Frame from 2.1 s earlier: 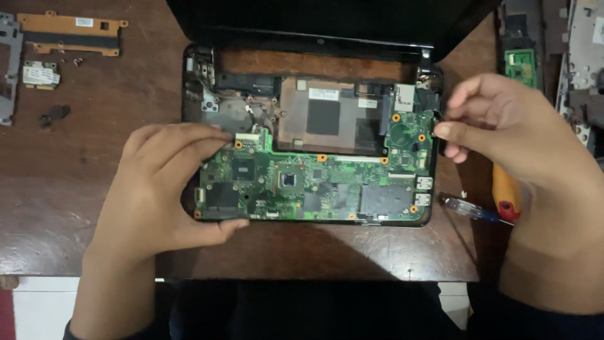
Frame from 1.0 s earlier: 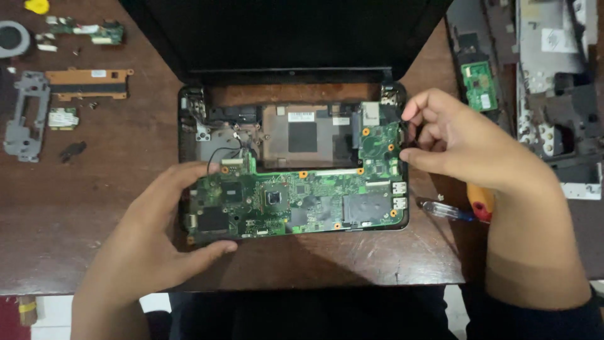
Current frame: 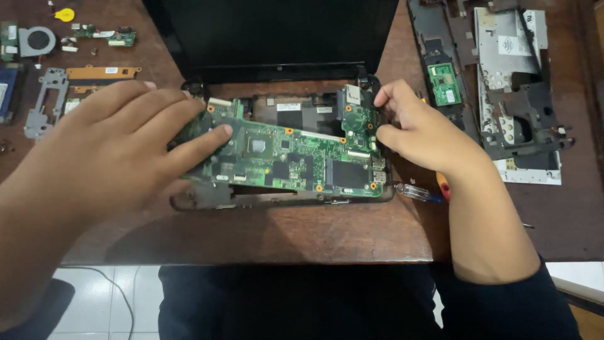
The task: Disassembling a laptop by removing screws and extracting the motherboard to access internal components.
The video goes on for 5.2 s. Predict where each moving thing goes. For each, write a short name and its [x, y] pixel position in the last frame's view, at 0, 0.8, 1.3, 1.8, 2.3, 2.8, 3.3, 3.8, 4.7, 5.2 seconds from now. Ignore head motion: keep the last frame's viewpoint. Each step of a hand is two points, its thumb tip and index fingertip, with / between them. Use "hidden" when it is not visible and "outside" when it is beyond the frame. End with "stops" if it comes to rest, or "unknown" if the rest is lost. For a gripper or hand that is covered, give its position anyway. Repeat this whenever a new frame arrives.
green laptop motherboard: [288, 159] [277, 171] [283, 178] [267, 170] [258, 176] [255, 198] [389, 278] outside outside [419, 73]
left hand: [194, 170]/[220, 134] [201, 175]/[218, 159] [213, 222]/[222, 168] [213, 219]/[210, 164] [225, 223]/[217, 155] [218, 220]/[189, 142] [222, 219]/[191, 137] [224, 218]/[190, 147] [235, 224]/[226, 138] [231, 221]/[221, 138]
right hand: [386, 131]/[378, 110] [381, 138]/[372, 117] [384, 132]/[381, 114] [303, 195]/[323, 149] [272, 216]/[281, 151] [267, 222]/[268, 156] [437, 314]/[410, 205] outside outside [410, 73]/[455, 11]

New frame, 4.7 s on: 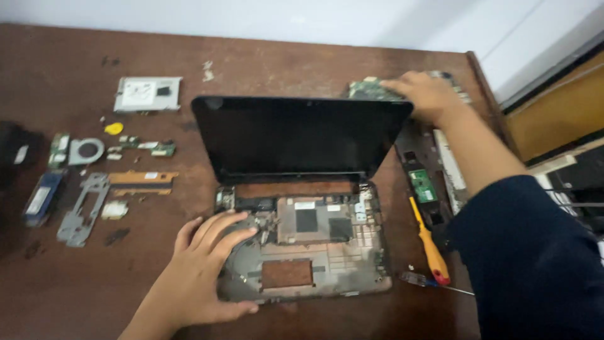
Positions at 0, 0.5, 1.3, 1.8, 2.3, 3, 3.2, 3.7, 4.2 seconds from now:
green laptop motherboard: [396, 92] [403, 177] stops
dark palmrest frame with green touchpad board: [429, 175] [429, 175] [486, 211] [501, 211] [501, 195] [358, 244] [306, 241] [303, 240] [294, 243]
left hand: [257, 309]/[255, 229] [251, 305]/[251, 229] [258, 309]/[230, 227] [255, 306]/[225, 221] [252, 305]/[223, 222] [246, 310]/[210, 216] [247, 318]/[207, 221] [245, 312]/[221, 223] [244, 314]/[221, 225]
right hand: [402, 106]/[385, 80] [394, 172]/[419, 128] [474, 213]/[447, 170] [536, 254]/[493, 200] [531, 221]/[492, 165] [346, 327]/[310, 244] [291, 306]/[259, 238] [287, 301]/[259, 240] [383, 291]/[364, 253]

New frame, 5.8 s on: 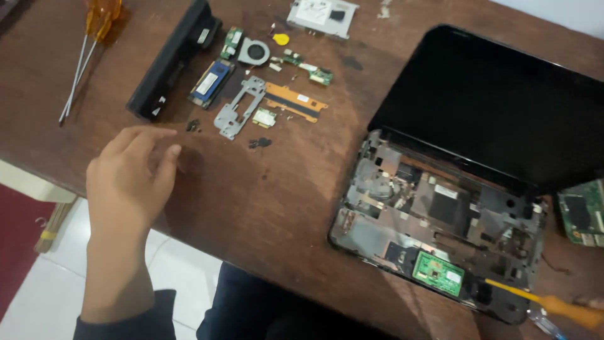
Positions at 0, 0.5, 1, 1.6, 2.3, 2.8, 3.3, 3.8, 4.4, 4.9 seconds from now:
silver metal touchpad bracket: [240, 107] [240, 107] [240, 107] [234, 101] [231, 101] [229, 105] [313, 186] stops
yellow screwdriver with red cap: hidden hidden [559, 318] [540, 305] [555, 323] [556, 320] [555, 315] [552, 314] [547, 305] [548, 301]
left hand: [170, 150]/[173, 139] [182, 125]/[189, 122] [207, 141]/[200, 139] [225, 133]/[212, 102] [225, 129]/[206, 105] [226, 136]/[209, 114] [239, 142]/[247, 125] [230, 117]/[235, 119] [266, 178]/[270, 181] [256, 178]/[267, 174]

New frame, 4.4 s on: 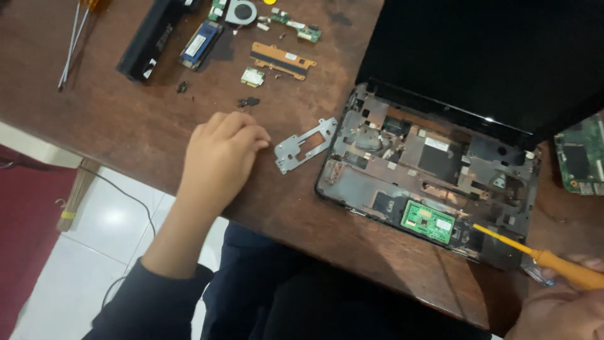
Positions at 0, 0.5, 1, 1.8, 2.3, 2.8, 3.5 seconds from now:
silver metal touchpad bracket: [306, 145] [306, 145] [306, 141] [306, 140] [306, 139] [303, 146] [320, 118]
left hand: [259, 137]/[262, 141] [248, 138]/[259, 134] [280, 171]/[271, 157] [292, 145]/[289, 155] [257, 130]/[256, 136] [300, 168]/[298, 125] [310, 150]/[303, 136]
right hand: outside/[579, 269] outside/[560, 273] [589, 270]/[564, 261] [589, 274]/[563, 268] unknown

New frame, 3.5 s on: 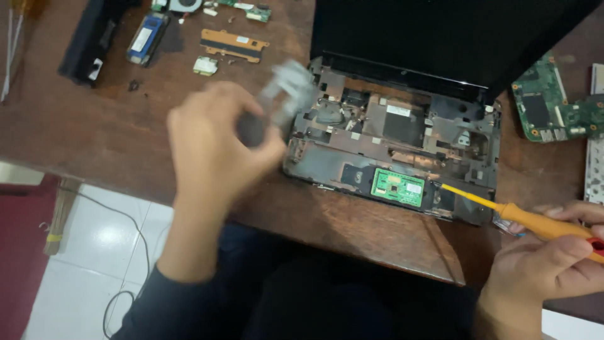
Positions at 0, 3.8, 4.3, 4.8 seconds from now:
silver metal touchpad bracket: [278, 99] [408, 176] [413, 187] [404, 190]
yellow screwdriver with red cap: [517, 215] hidden hidden [521, 320]
left hand: [271, 132]/[262, 119] [394, 169]/[402, 172] [397, 186]/[403, 184] [389, 193]/[388, 184]

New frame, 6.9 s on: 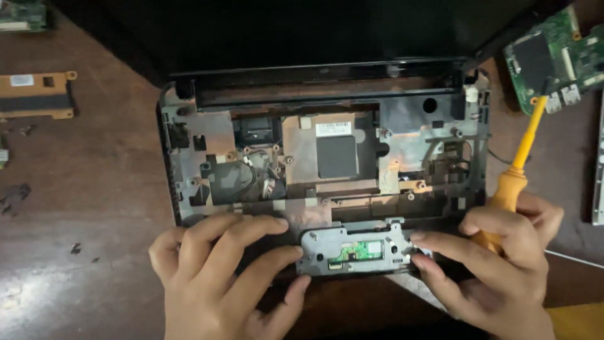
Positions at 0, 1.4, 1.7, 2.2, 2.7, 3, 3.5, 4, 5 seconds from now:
left hand: [308, 271]/[296, 256] [308, 257]/[293, 246] [308, 260]/[294, 248] [309, 256]/[294, 244] [308, 257]/[295, 248] [308, 257]/[295, 245] [308, 259]/[297, 250] [308, 265]/[296, 251] [305, 266]/[297, 255]

